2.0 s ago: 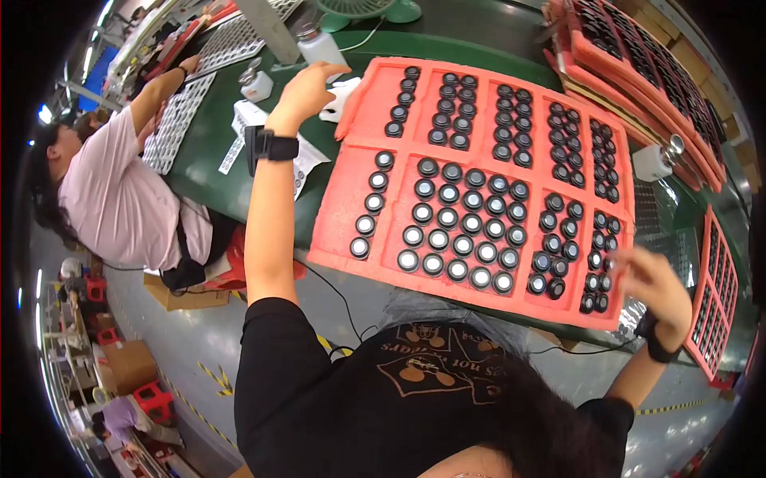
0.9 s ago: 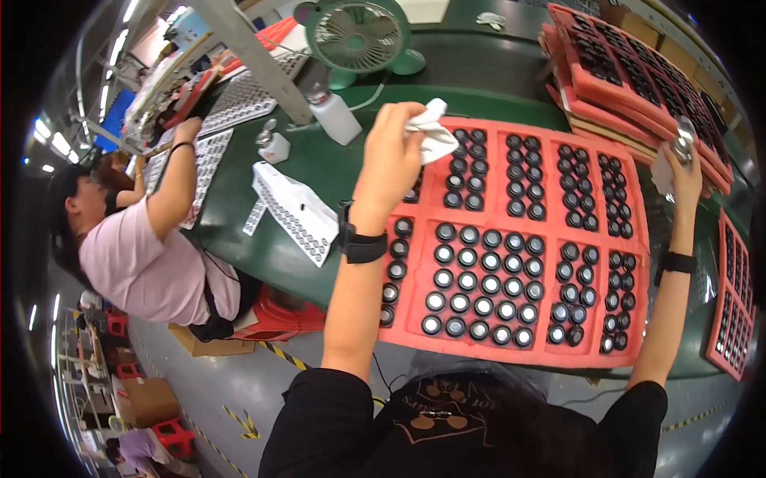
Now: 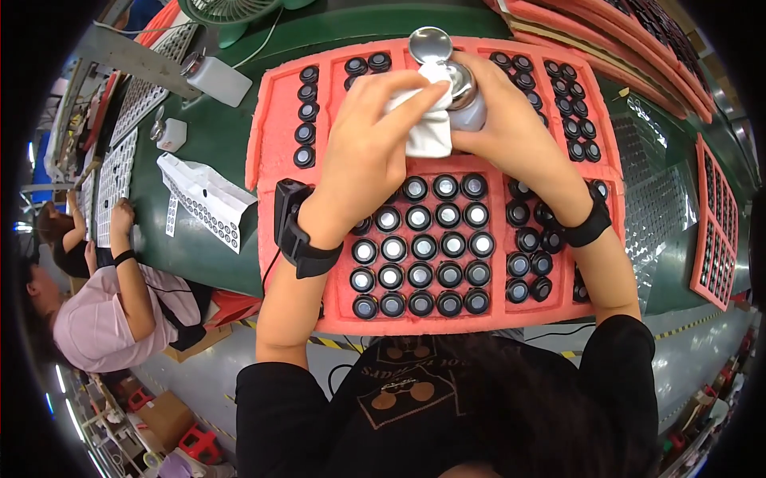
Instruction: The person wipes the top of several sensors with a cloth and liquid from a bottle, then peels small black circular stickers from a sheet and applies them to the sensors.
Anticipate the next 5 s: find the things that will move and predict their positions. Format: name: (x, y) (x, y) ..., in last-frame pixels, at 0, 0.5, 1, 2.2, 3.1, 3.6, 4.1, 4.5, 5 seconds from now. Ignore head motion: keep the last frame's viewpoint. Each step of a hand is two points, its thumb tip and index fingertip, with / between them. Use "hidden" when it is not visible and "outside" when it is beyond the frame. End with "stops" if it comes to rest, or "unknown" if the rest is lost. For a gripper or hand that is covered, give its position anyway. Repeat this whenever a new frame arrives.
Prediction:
white cloth: (425, 119) (356, 99) (246, 339) (315, 129) (402, 148) (401, 150) (404, 149) (392, 124) (266, 57)
plastic dispenser bottle with open metal lid: (460, 98) (439, 101) (484, 64) (466, 74) (454, 103) (440, 100) (439, 99) (460, 75) (469, 86)
left hand: (394, 119)/(437, 90) (323, 98)/(352, 64) (234, 336)/(231, 306) (300, 123)/(305, 95) (409, 120)/(404, 102) (408, 123)/(403, 110) (409, 123)/(409, 107) (382, 110)/(386, 91) (299, 53)/(313, 41)
right hand: (443, 126)/(448, 57) (445, 132)/(440, 51) (506, 109)/outside (469, 107)/(475, 25) (458, 100)/(439, 74) (447, 97)/(429, 77) (453, 94)/(433, 73) (468, 107)/(471, 45) (465, 106)/(482, 44)

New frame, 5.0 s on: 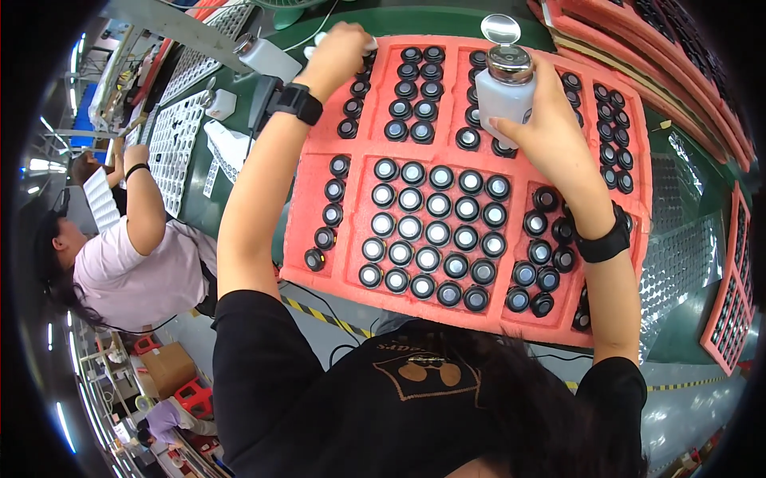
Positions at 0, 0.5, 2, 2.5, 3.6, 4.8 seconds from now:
white cloth: (321, 44) (353, 103) (430, 53) (432, 145) (493, 55) (555, 112)
plastic dispenser bottle with open metal lid: (505, 96) (507, 95) (503, 89) (536, 87) hidden (612, 86)
left hand: (353, 45)/(367, 34) (338, 117)/(361, 102) (421, 51)/(441, 41) (418, 136)/(448, 129) (494, 47)/(509, 40) (550, 102)/(574, 96)
right hand: (499, 114)/(521, 56) (502, 116)/(522, 57) (499, 113)/(517, 50) (526, 98)/(543, 49) unknown

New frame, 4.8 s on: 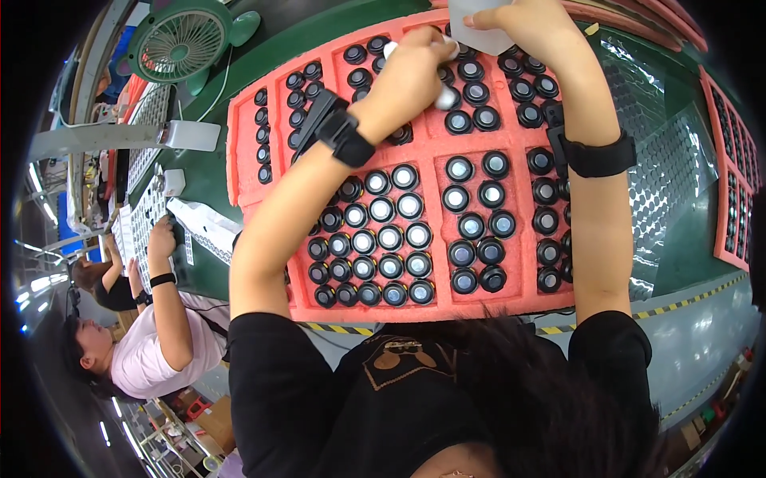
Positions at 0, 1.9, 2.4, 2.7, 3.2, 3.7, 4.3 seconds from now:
white cloth: (440, 74) hidden hidden (237, 307) (505, 26) (541, 96) (553, 89)
plastic dispenser bottle with open metal lid: (481, 22) hidden hidden hidden (579, 1) outside hidden
left hand: (432, 66)/(455, 49) (429, 51)/(463, 46) (199, 204)/(203, 177) (231, 282)/(239, 252) (521, 1)/outside (528, 102)/(550, 94) (544, 90)/(568, 82)

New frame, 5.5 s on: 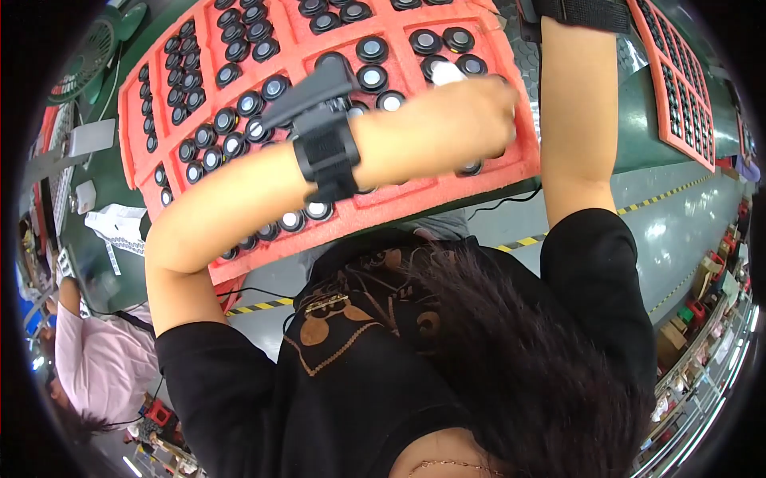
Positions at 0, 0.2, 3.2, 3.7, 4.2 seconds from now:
white cloth: (448, 74) (453, 140) (390, 121) (371, 92) (366, 97)
left hand: (486, 126)/(495, 118) (471, 201)/(491, 190) (369, 111)/(399, 95) (333, 80)/(356, 63) (345, 69)/(369, 58)

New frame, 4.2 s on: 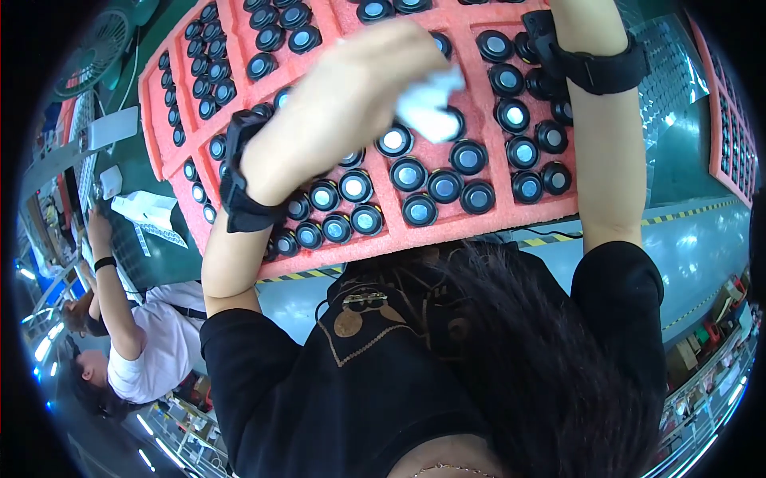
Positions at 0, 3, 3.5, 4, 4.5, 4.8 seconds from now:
white cloth: (429, 105) (231, 142) (295, 218) (234, 163) (224, 233) (208, 193)
left hand: (405, 68)/(435, 59) (224, 140)/(223, 119) (308, 255)/(317, 246) (230, 159)/(228, 146) (216, 237)/(217, 220) (202, 193)/(199, 182)

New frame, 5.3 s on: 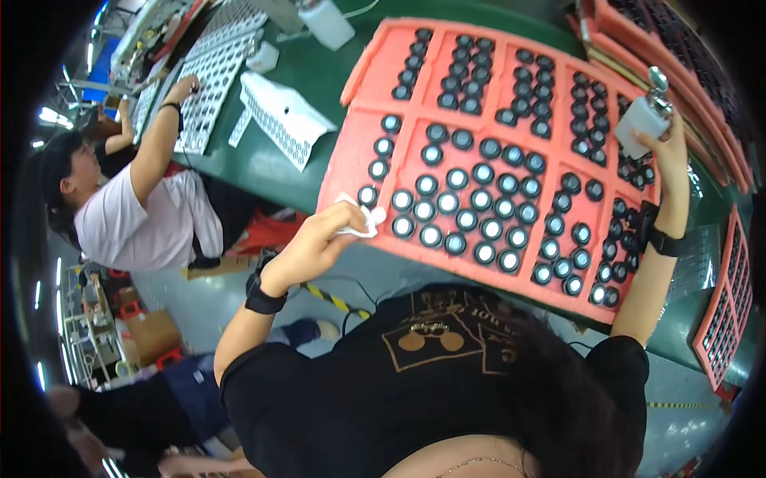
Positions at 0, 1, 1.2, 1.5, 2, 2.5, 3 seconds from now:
white cloth: (363, 220) (326, 68) (326, 68) (326, 68) (326, 68) (326, 68) hidden
plastic dispenser bottle with open metal lid: (644, 123) (415, 20) (387, 28) outside (332, 19) (316, 20) (373, 55)
clear sheet of black circular stickers: (692, 263) (692, 263) (692, 263) (692, 263) (692, 263) (690, 256) (733, 278)
left hand: (347, 235)/(359, 227) (444, 43)/outside (420, 31)/(406, 2) outside (341, 14)/(339, 13) (311, 41)/(319, 29) (511, 91)/(526, 56)
right hand: (639, 131)/(656, 101) (422, 41)/outside (396, 48)/outside (461, 43)/outside (700, 244)/(732, 220) (659, 282)/(684, 270) (729, 272)/(747, 260)

